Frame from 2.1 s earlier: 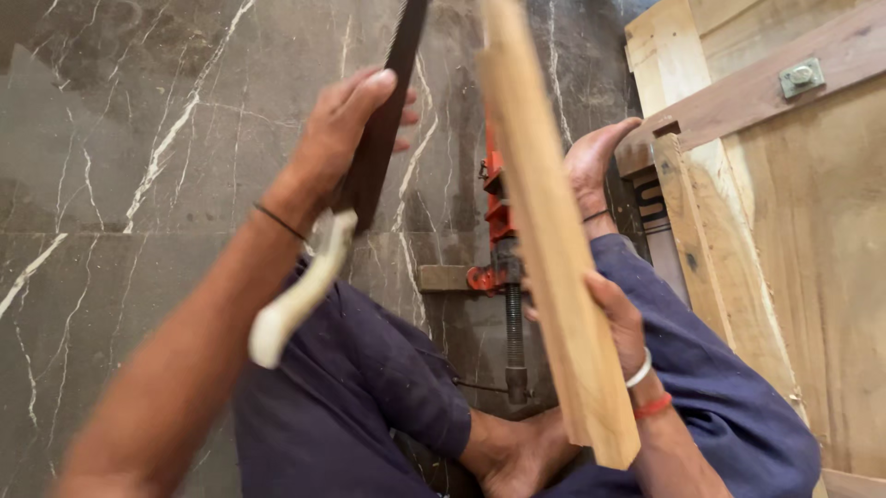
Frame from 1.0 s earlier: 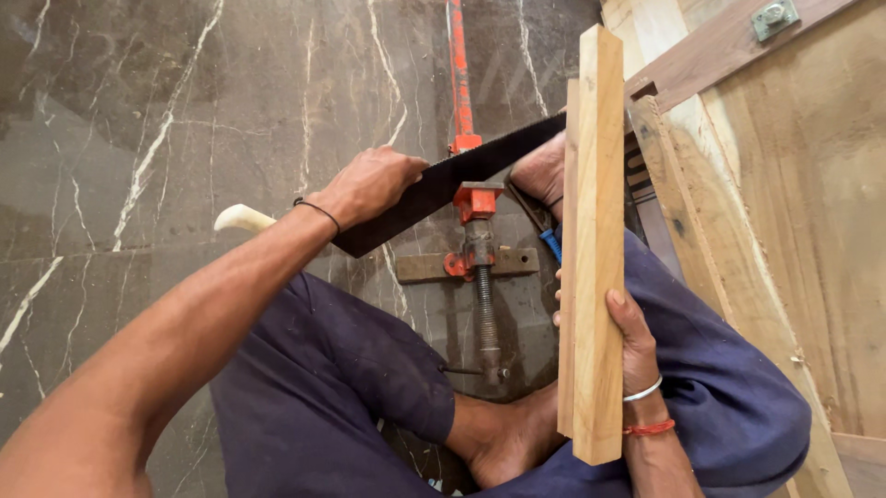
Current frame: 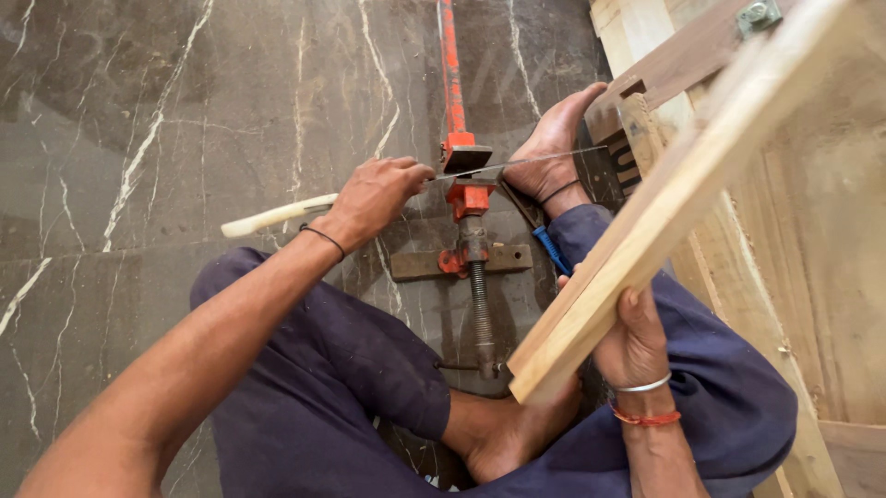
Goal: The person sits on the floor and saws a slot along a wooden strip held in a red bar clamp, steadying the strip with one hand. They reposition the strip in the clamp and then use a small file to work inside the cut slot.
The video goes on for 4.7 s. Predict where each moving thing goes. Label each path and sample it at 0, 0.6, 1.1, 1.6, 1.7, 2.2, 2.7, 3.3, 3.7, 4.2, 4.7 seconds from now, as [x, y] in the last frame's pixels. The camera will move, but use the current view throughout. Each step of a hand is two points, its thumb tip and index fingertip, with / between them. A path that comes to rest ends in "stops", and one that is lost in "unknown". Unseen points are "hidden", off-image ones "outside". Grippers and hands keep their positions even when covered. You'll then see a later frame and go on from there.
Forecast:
hand saw with white handle: [408, 184] [393, 183] [392, 186] [394, 190] [393, 192] [384, 190] [372, 175] [302, 184] [295, 191] [293, 195] [316, 206]
pair of wooden strips: [664, 208] [721, 176] [680, 111] [668, 121] [669, 131] [649, 134] [657, 101] [643, 111] [642, 119] [643, 129] [611, 141]
left hand: [421, 185]/[429, 173] [389, 173]/[409, 164] [398, 179]/[413, 172] [398, 183]/[413, 174] [395, 189]/[412, 178] [393, 181]/[409, 175] [381, 161]/[390, 152] [303, 171]/[317, 163] [296, 178]/[310, 169] [290, 176]/[302, 167] [312, 186]/[318, 179]
right hand: [633, 293]/[614, 248] [754, 205]/[783, 156] [654, 148]/[680, 98] [644, 149]/[656, 114] [642, 159]/[651, 120] [634, 159]/[634, 121] [677, 121]/[659, 101] [658, 133]/[645, 108] [645, 143]/[626, 118] [648, 156]/[632, 132] [622, 167]/[606, 137]

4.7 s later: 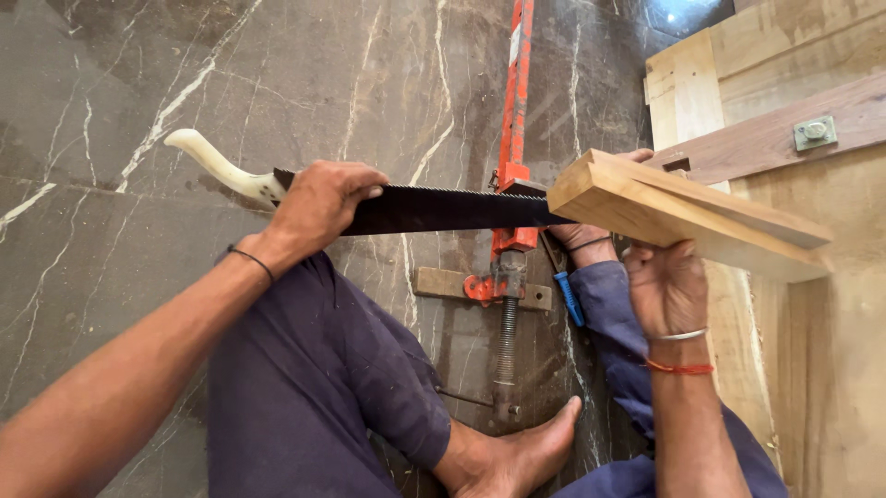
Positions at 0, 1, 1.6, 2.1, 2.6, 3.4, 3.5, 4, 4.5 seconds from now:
hand saw with white handle: [377, 209] [357, 211] [338, 184] [328, 186] [329, 180] [347, 192] [348, 195] [379, 204] [422, 212]
pair of wooden strips: [685, 216] [605, 245] [618, 228] [609, 237] [606, 236] [613, 231] [610, 236] [609, 225] [619, 223]
left hand: [378, 188]/[384, 182] [365, 196]/[372, 191] [332, 165]/[343, 153] [327, 171]/[341, 158] [331, 166]/[351, 156] [361, 155]/[384, 161] [354, 161]/[384, 161] [390, 172]/[415, 173] [435, 173]/[462, 138]
right hand: [692, 244]/[679, 210] [636, 260]/[595, 224] [648, 239]/[615, 205] [627, 237]/[597, 213] [622, 239]/[596, 216] [639, 242]/[602, 208] [640, 243]/[602, 209] [640, 232]/[606, 196] [634, 225]/[609, 192]

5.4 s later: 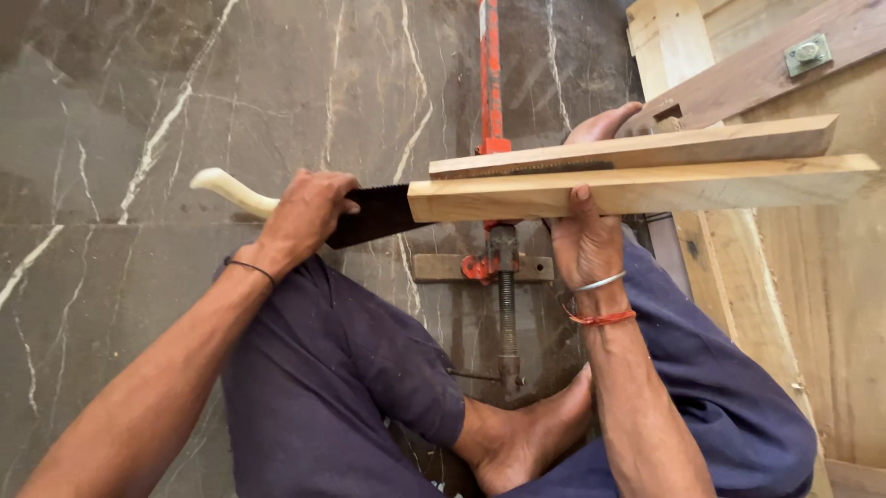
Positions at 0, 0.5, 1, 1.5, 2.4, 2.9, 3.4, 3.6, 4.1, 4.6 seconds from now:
hand saw with white handle: [377, 212] [386, 213] [404, 207] [414, 207] [434, 201] [434, 203] [475, 200] [467, 208] [467, 216] [470, 221]
pair of wooden strips: [623, 173] [623, 175] [605, 183] [603, 181] [608, 185] [591, 189] [592, 188] [588, 191] [600, 200] [592, 210]
left hand: [356, 204]/[353, 197] [375, 188]/[378, 181] [392, 198]/[384, 194] [395, 204]/[389, 201] [383, 202]/[383, 200] [394, 201]/[388, 200] [473, 264]/[479, 167] [467, 269]/[462, 187] [472, 262]/[457, 210] [467, 269]/[463, 212]
right hand: [586, 192]/[586, 153] [582, 194]/[582, 156] [567, 200]/[561, 168] [556, 202]/[555, 172] [562, 207]/[560, 171] [550, 208]/[549, 178] [540, 211]/[535, 179] [527, 219]/[526, 185] [529, 233]/[537, 205] [553, 237]/[551, 218]

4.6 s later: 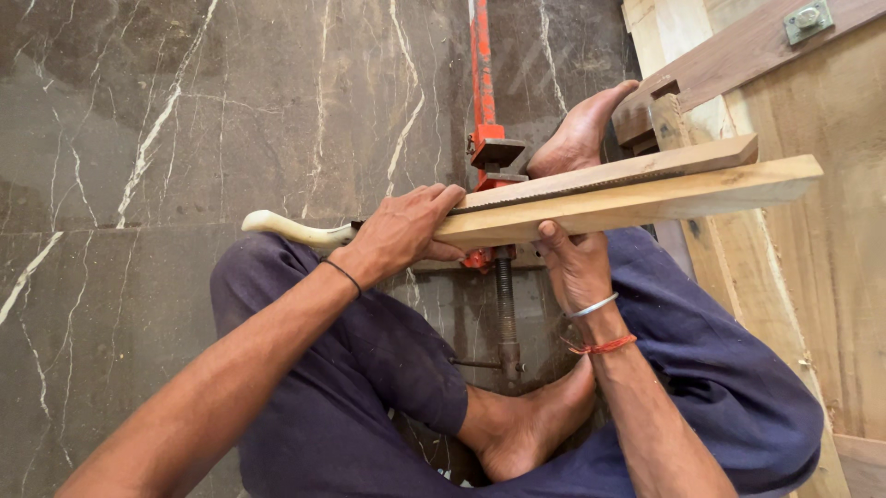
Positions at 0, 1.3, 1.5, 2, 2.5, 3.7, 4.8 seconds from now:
pair of wooden strips: [588, 194] [586, 191] [586, 190] [589, 185] [589, 185] [586, 203] [575, 209]
left hand: [465, 259]/[458, 201] [463, 260]/[455, 205] [463, 260]/[455, 204] [465, 260]/[456, 201] [462, 259]/[456, 199] [450, 214]/[440, 203] [447, 251]/[444, 202]
right hand: [550, 223]/[548, 203] [614, 205]/[599, 172] [614, 203]/[597, 174] [616, 199]/[598, 171] [622, 201]/[596, 170] [648, 209]/[620, 178] [631, 219]/[606, 191]

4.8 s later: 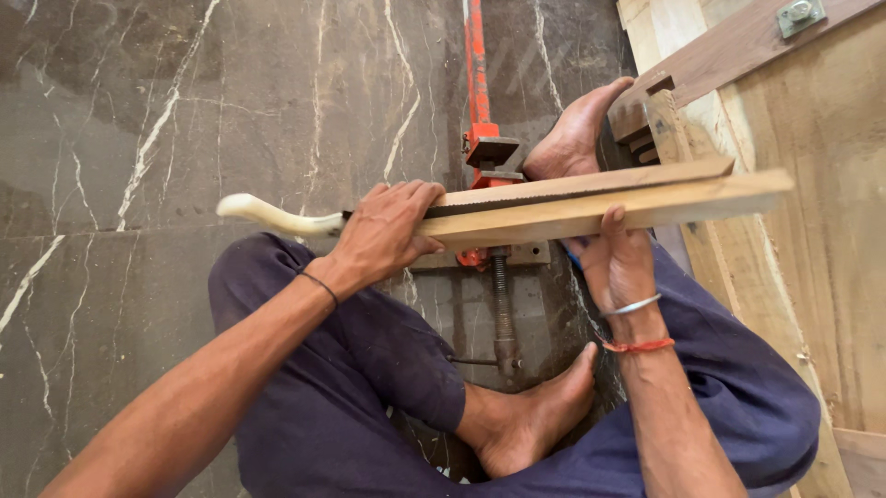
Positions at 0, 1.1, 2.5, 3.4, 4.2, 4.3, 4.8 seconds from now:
hand saw with white handle: [450, 210] [439, 219] [438, 221] [449, 134] [453, 134] stops
pair of wooden strips: [568, 205] [558, 215] [549, 223] [534, 148] stops
left hand: [442, 249]/[438, 200] [429, 254]/[427, 201] [424, 254]/[426, 201] [432, 168]/[440, 117] [434, 159]/[439, 123] stops
right hand: [623, 213]/[600, 186] [633, 236]/[606, 219] [609, 249]/[617, 186] [615, 166]/[619, 126] [604, 174]/[606, 131] [606, 171]/[605, 130] [601, 180]/[606, 135]

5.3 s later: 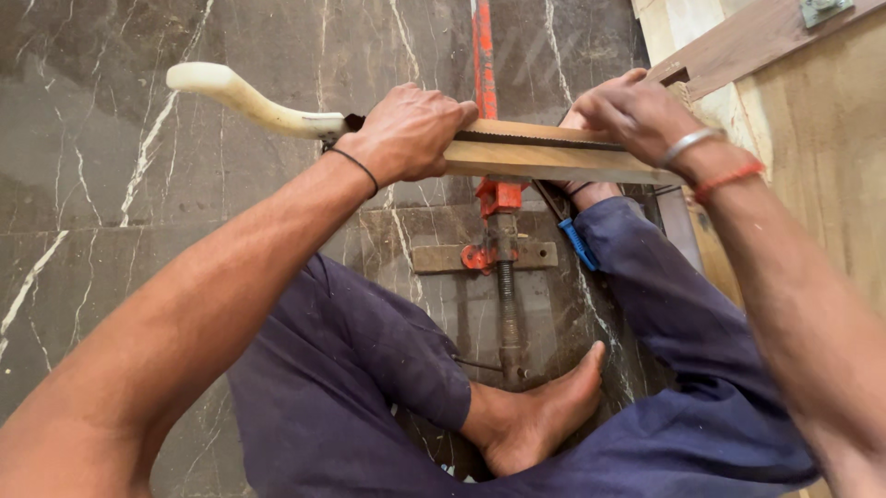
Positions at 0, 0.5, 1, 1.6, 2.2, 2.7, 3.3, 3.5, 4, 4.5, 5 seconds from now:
hand saw with white handle: [460, 136] [473, 141] [467, 143] [469, 140] [469, 139] [466, 139] [468, 142] [470, 147] [468, 152] [465, 143] [453, 135]
left hand: [446, 153]/[451, 128] [449, 146]/[461, 131] [449, 158]/[458, 133] [448, 156]/[459, 130] [452, 151]/[462, 127] [447, 153]/[457, 128] [449, 157]/[462, 132] [451, 161]/[463, 136] [445, 165]/[462, 143] [439, 153]/[459, 129] [436, 154]/[450, 128]
right hand: [583, 112]/[584, 120] [484, 132]/[500, 137] [490, 136]/[502, 137] [496, 141]/[508, 137] [488, 136]/[504, 134] [482, 133]/[493, 133] [489, 137]/[512, 142] [500, 139]/[519, 128] [517, 153]/[524, 156] [597, 101]/[596, 132] [522, 374]/[538, 376]

